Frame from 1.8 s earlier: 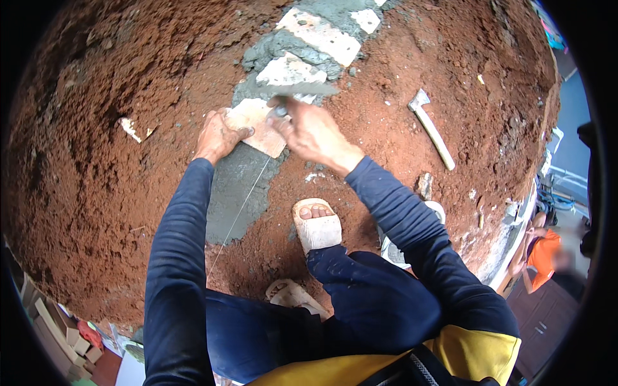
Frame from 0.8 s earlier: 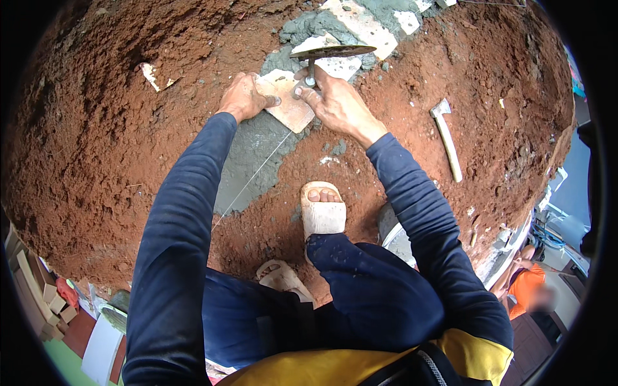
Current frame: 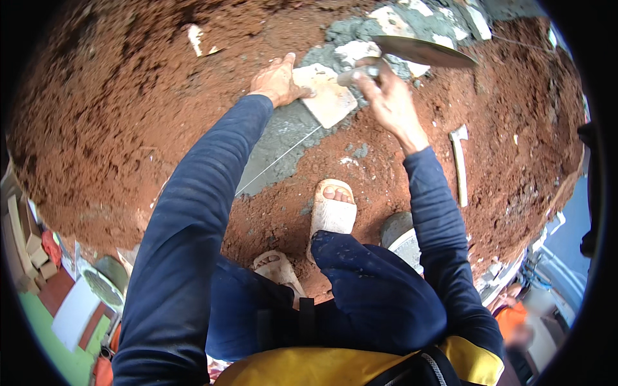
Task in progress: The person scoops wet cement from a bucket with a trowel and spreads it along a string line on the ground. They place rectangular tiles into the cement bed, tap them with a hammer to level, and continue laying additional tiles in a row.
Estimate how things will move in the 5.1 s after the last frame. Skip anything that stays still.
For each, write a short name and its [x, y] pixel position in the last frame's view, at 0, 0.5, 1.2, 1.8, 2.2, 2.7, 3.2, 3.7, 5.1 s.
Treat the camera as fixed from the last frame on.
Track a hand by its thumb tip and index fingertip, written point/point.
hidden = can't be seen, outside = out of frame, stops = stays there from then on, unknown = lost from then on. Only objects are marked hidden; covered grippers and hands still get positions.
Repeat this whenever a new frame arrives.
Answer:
steel trowel with pale handle: [401, 55] [392, 82] [257, 95] [106, 152] [233, 53] [268, 68] [359, 50] [386, 70] [279, 47]
speckled white rectangular tile: hidden hidden hidden [135, 198] [220, 105] [259, 109] [266, 109] [267, 111] [274, 116]
left hand: [309, 92]/[284, 61] [160, 320]/[163, 322] [263, 332]/[239, 337] [86, 235]/[85, 188] [196, 96]/[191, 83] [239, 102]/[234, 87] [247, 94]/[246, 89] [232, 86]/[226, 90] [252, 102]/[242, 92]
right hand: [362, 79]/[365, 69] [384, 111]/[386, 120] unknown

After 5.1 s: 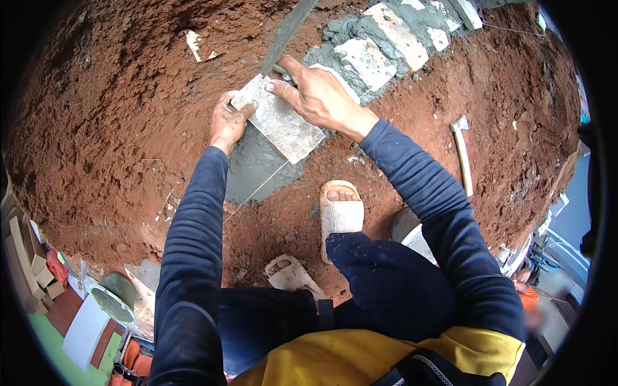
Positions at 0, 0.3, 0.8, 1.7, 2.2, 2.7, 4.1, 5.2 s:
steel trowel with pale handle: [281, 48] [292, 63] [284, 64] [277, 75] [336, 48] [324, 250] [270, 354] [409, 259]
pinkish tile with chipped end: hidden hidden hidden hidden hidden hidden [211, 353] [332, 221]
left hand: [253, 107]/[242, 97] [255, 105]/[244, 97] [254, 104]/[244, 95] [250, 108]/[239, 96] [180, 212]/[162, 187] [246, 344]/[242, 344] [210, 370]/[195, 339] [394, 241]/[394, 234]
right hand: [272, 90]/[278, 68] [272, 105]/[274, 87] [270, 106]/[271, 88] [268, 110]/[271, 94] [340, 80]/[346, 83] [310, 253]/[323, 248] [291, 381]/[301, 380] [406, 261]/[398, 268]

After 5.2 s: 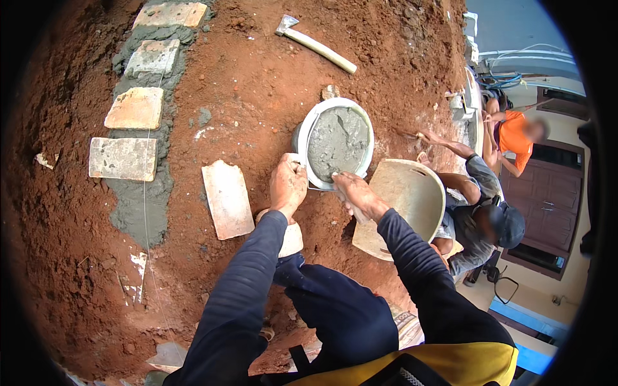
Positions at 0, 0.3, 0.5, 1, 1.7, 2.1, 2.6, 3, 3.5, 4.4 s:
steel trowel with pale handle: [338, 172] [342, 161] [352, 155] [324, 165] [130, 182] [387, 132] [342, 157] [339, 157] [345, 160] [325, 175]
white string line: [147, 241] [147, 241] [147, 241] [164, 278] [176, 288] [151, 267] [151, 267] [151, 267] [151, 267] [182, 292]
left hand: [302, 168]/[298, 162] [281, 175]/[275, 162] [178, 218]/[162, 200] [176, 286]/[175, 284] [187, 298]/[188, 291] [151, 274]/[137, 256] [294, 220]/[290, 189] [139, 292]/[133, 278] [136, 311]/[130, 301] [189, 314]/[182, 299]
right hand: [335, 176]/[337, 189] [345, 181]/[344, 195] [360, 176]/[360, 188] [342, 189]/[344, 203] [174, 198]/[179, 177] [391, 153]/[401, 148] [352, 161]/[352, 157] [349, 161]/[352, 157] [359, 174]/[364, 184] [346, 207]/[352, 212]

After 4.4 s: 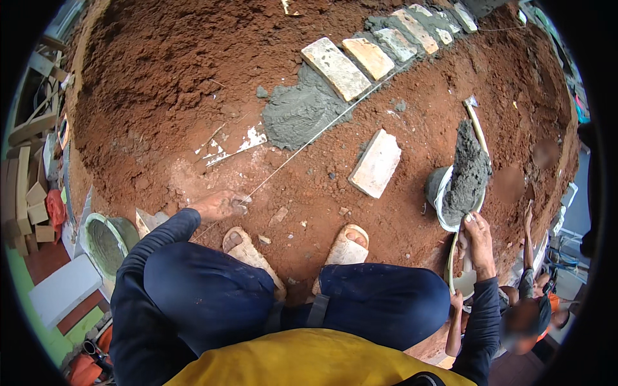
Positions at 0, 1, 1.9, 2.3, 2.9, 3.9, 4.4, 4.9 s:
steel trowel with pale handle: [467, 188] [491, 216] [322, 137] [162, 239] [177, 281] [171, 269] [239, 159] [172, 279]
white cement bucket: [453, 196] [453, 196] [249, 177] [163, 290] [181, 307] [184, 314] [189, 315] [180, 306]
white string line: [249, 197] [224, 192] stops
left hand: [244, 212]/[249, 198] [338, 184]/[349, 160] [201, 219]/[204, 198] [148, 324]/[137, 311] [167, 326]/[164, 324] [163, 334]/[164, 332] [171, 339]/[169, 331] [169, 324]/[159, 312]
right hand: [465, 218]/[463, 227] [476, 226]/[480, 230] [324, 189]/[325, 175] [195, 269]/[194, 261] [188, 280]/[188, 269] [187, 265]/[193, 255] [246, 152]/[243, 140] [184, 270]/[184, 260]

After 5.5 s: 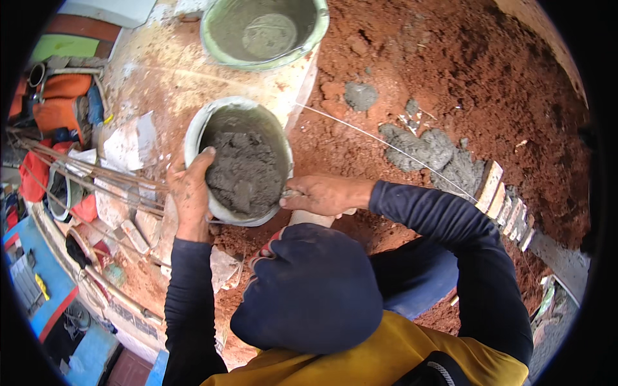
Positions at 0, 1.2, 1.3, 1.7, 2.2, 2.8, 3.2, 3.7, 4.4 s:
steel trowel with pale handle: [266, 193] [262, 120] [250, 139] [274, 150] [253, 192] [327, 175] [349, 173] [364, 156] [235, 120]
white cement bucket: [238, 161] [233, 166] [233, 163] [247, 169] [228, 163] [210, 170] [209, 169] [213, 168] [238, 148]
left hand: [210, 153]/[207, 138] [194, 158]/[195, 144] [200, 154]/[200, 140] [217, 160]/[214, 143] [186, 166]/[187, 157] [157, 189]/[160, 181] [155, 185]/[160, 176] [169, 182]/[170, 170] [194, 152]/[189, 127]
right hand: [284, 205]/[292, 199] [300, 147]/[298, 129] [283, 159]/[282, 144] [296, 171]/[307, 159] [275, 206]/[283, 194] [356, 182]/[365, 197] [366, 174]/[374, 185] [379, 166]/[384, 182] [292, 157]/[288, 144]

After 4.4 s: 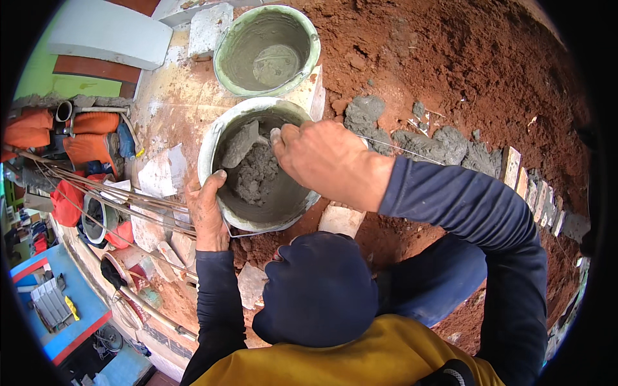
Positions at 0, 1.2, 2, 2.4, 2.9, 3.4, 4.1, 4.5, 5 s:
steel trowel with pale handle: [252, 141] [279, 182] [373, 115] [372, 100] [270, 112] [316, 69] [287, 167] [341, 120] [373, 105]
white cement bucket: [259, 165] [260, 156] [228, 174] [237, 159] [267, 131] [290, 120] [289, 134] [203, 150] [196, 169]
left hand: [221, 171]/[215, 151] [218, 171]/[209, 154] [183, 196]/[179, 184] [192, 185]/[184, 167] [221, 146]/[208, 120] [243, 142]/[223, 102] [243, 142]/[234, 114] [152, 184]/[148, 168] [152, 200]/[147, 189]
right hand: [304, 167]/[300, 157] [302, 202]/[314, 207] [383, 140]/[392, 136] [407, 138]/[409, 120] [341, 145]/[313, 106] [355, 112]/[369, 96] [309, 187]/[320, 207] [377, 147]/[374, 170] [384, 134]/[393, 131]

